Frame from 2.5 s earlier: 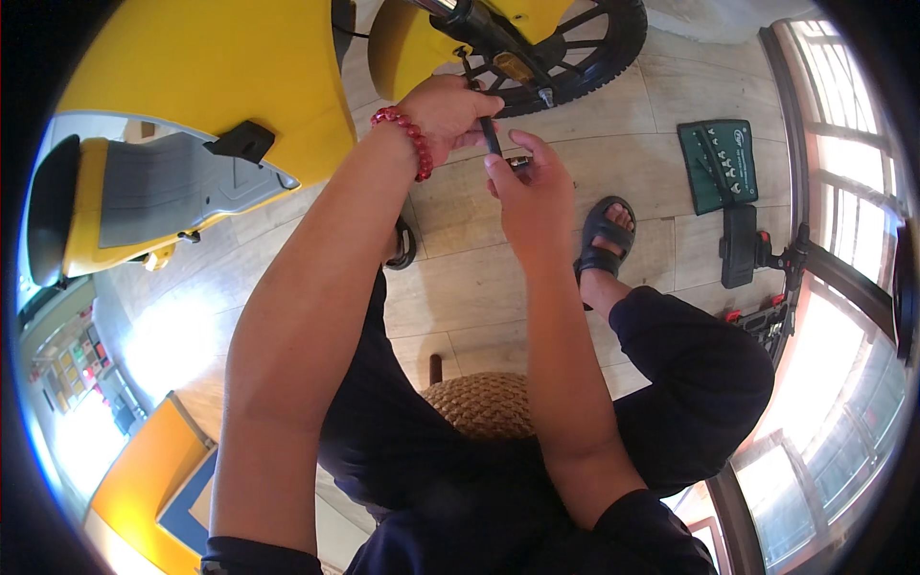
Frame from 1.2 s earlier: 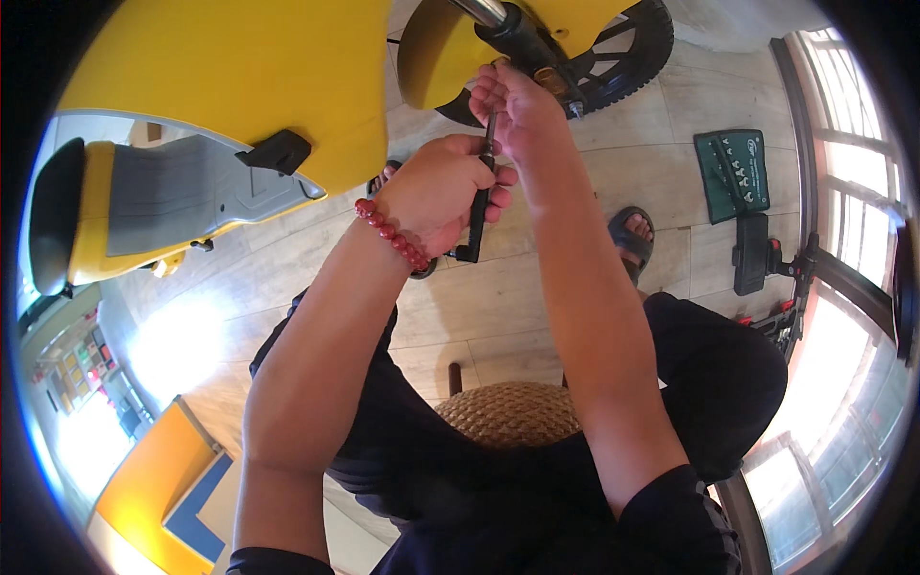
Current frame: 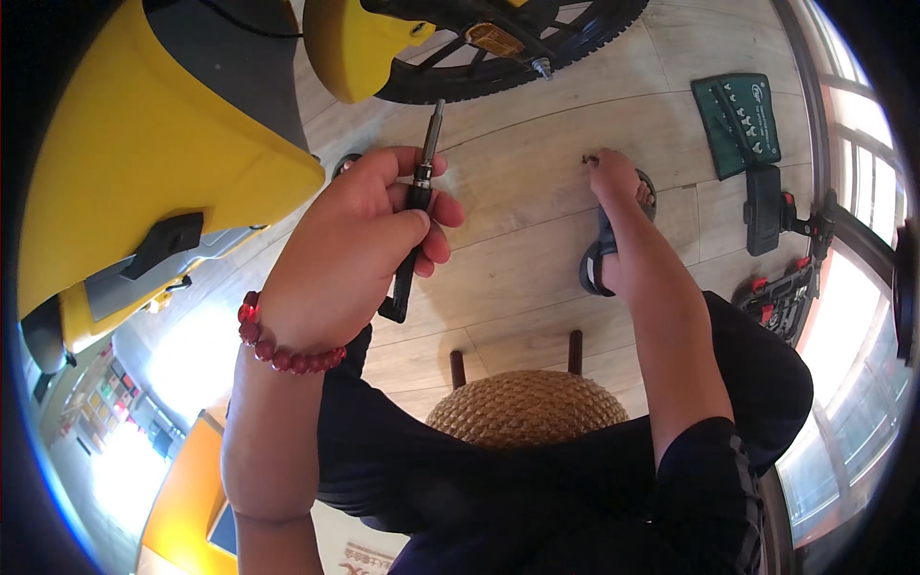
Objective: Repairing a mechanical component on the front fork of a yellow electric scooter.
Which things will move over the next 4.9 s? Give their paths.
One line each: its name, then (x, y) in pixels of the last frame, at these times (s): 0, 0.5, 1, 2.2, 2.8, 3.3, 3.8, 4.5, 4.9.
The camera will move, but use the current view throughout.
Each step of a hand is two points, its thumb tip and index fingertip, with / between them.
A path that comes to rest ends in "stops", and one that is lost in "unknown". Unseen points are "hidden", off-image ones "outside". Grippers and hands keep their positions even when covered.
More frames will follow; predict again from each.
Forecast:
black ratchet screwdriver: (417, 208) (434, 204) (451, 200) (576, 192) (559, 163) (576, 164) (601, 164) (617, 178) (619, 183)
right hand: (593, 162)/(600, 162) (591, 162)/(600, 158) (600, 155)/(602, 156) (591, 164)/(611, 187) (578, 226)/(583, 220) (577, 204)/(589, 202) (587, 179)/(619, 189) (599, 183)/(628, 194) (591, 177)/(627, 185)

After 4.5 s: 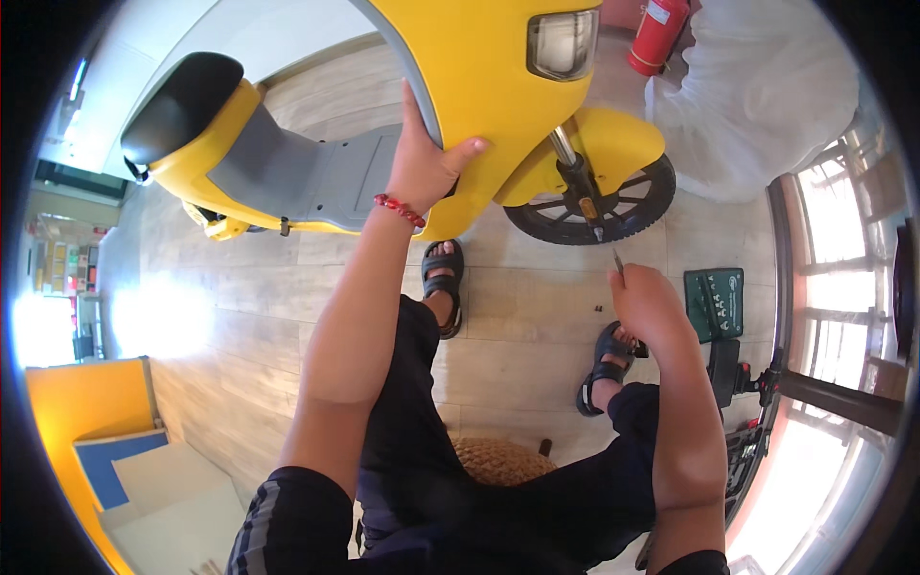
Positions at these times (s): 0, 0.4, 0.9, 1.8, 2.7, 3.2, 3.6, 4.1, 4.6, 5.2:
black ratchet screwdriver: (622, 276) (622, 281) (641, 288) (591, 313) (586, 325) (572, 337) (570, 345) (569, 350) stops
left hand: (483, 141)/(412, 84) (473, 141)/(408, 96) (467, 163)/(435, 119) (376, 343)/(365, 306) (330, 363)/(412, 355) (325, 367)/(407, 359) stops
right hand: (615, 273)/(625, 288) (612, 272)/(625, 286) (627, 272)/(638, 287) (583, 318)/(591, 317) (594, 351)/(591, 335) (587, 362)/(582, 353) (587, 367)/(582, 357) (585, 367)/(582, 360) (584, 369)/(583, 363) (589, 381)/(585, 373)

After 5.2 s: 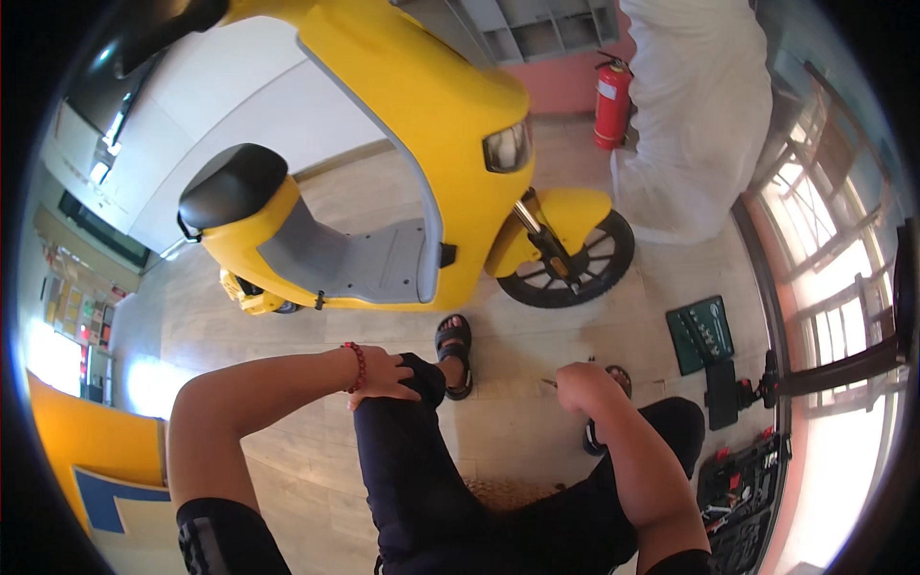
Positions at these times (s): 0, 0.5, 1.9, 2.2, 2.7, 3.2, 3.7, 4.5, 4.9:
black ratchet screwdriver: (555, 384) hidden hidden hidden (610, 335) (587, 351) stops
left hand: (352, 404)/(421, 399) (345, 412)/(407, 400) (334, 396)/(393, 387) (336, 398)/(395, 388) (343, 406)/(407, 394) (347, 407)/(411, 399) stops
right hand: (579, 404)/(576, 400) (553, 400)/(553, 397) (528, 360)/(531, 360) (533, 364)/(534, 364) (620, 350)/(617, 346) (602, 371)/(598, 368) (602, 374)/(598, 369) (590, 363)/(599, 364) (588, 364)/(597, 367)

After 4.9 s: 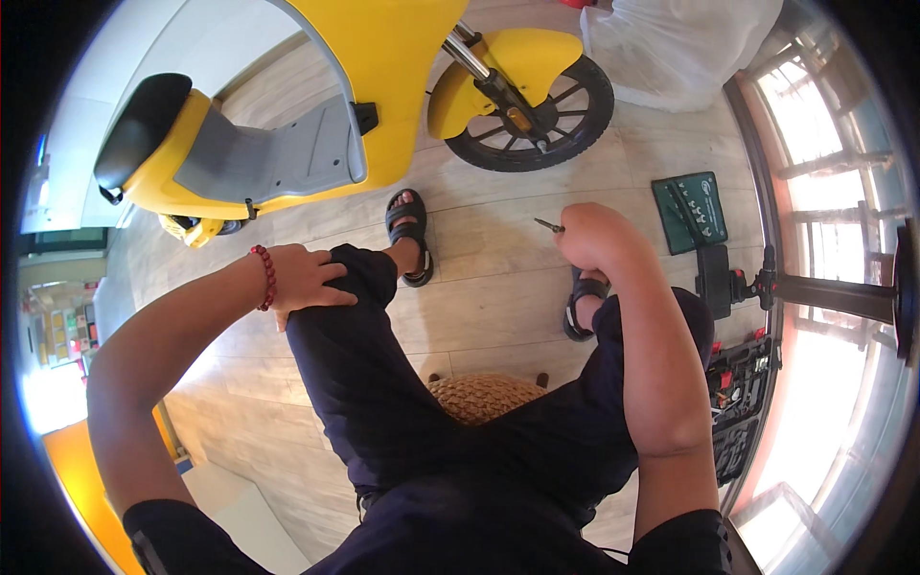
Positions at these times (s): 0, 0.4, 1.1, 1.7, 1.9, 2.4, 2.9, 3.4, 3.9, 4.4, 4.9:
right hand: (563, 238)/(575, 242) (562, 241)/(574, 241) (577, 251)/(571, 246) (576, 259)/(572, 249) (577, 261)/(573, 252) (577, 259)/(572, 254) (575, 254)/(572, 250) (558, 245)/(572, 249) stops

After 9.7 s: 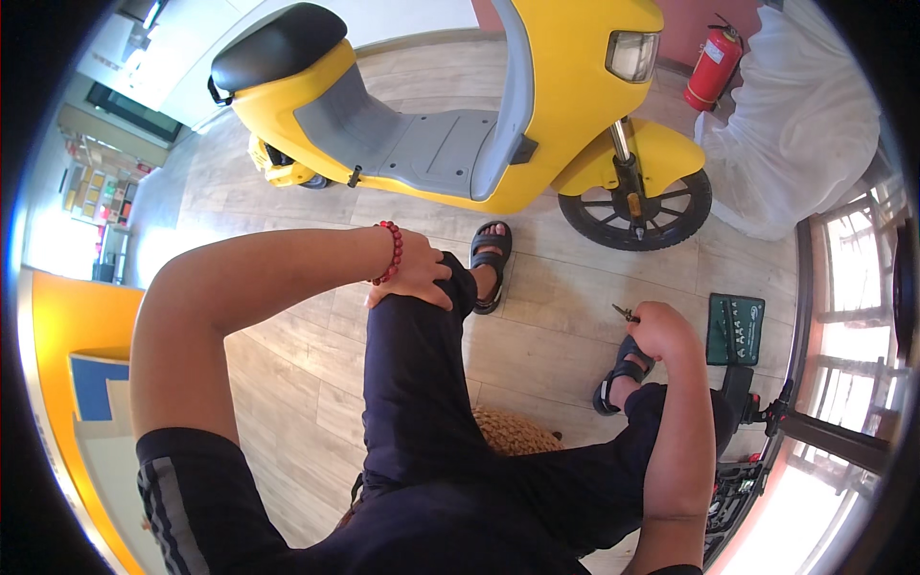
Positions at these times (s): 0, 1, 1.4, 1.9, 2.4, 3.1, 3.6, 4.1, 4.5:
black ratchet screwdriver: (631, 316) (631, 317) (630, 318) (634, 319) (608, 307) hidden hidden hidden (614, 312)
right hand: (631, 330)/(642, 331) (632, 329)/(642, 331) (632, 329)/(642, 333) (635, 329)/(644, 330) (620, 337)/(619, 330) (618, 337)/(614, 328) (615, 335)/(611, 325) (614, 335)/(611, 324) (623, 339)/(622, 333)

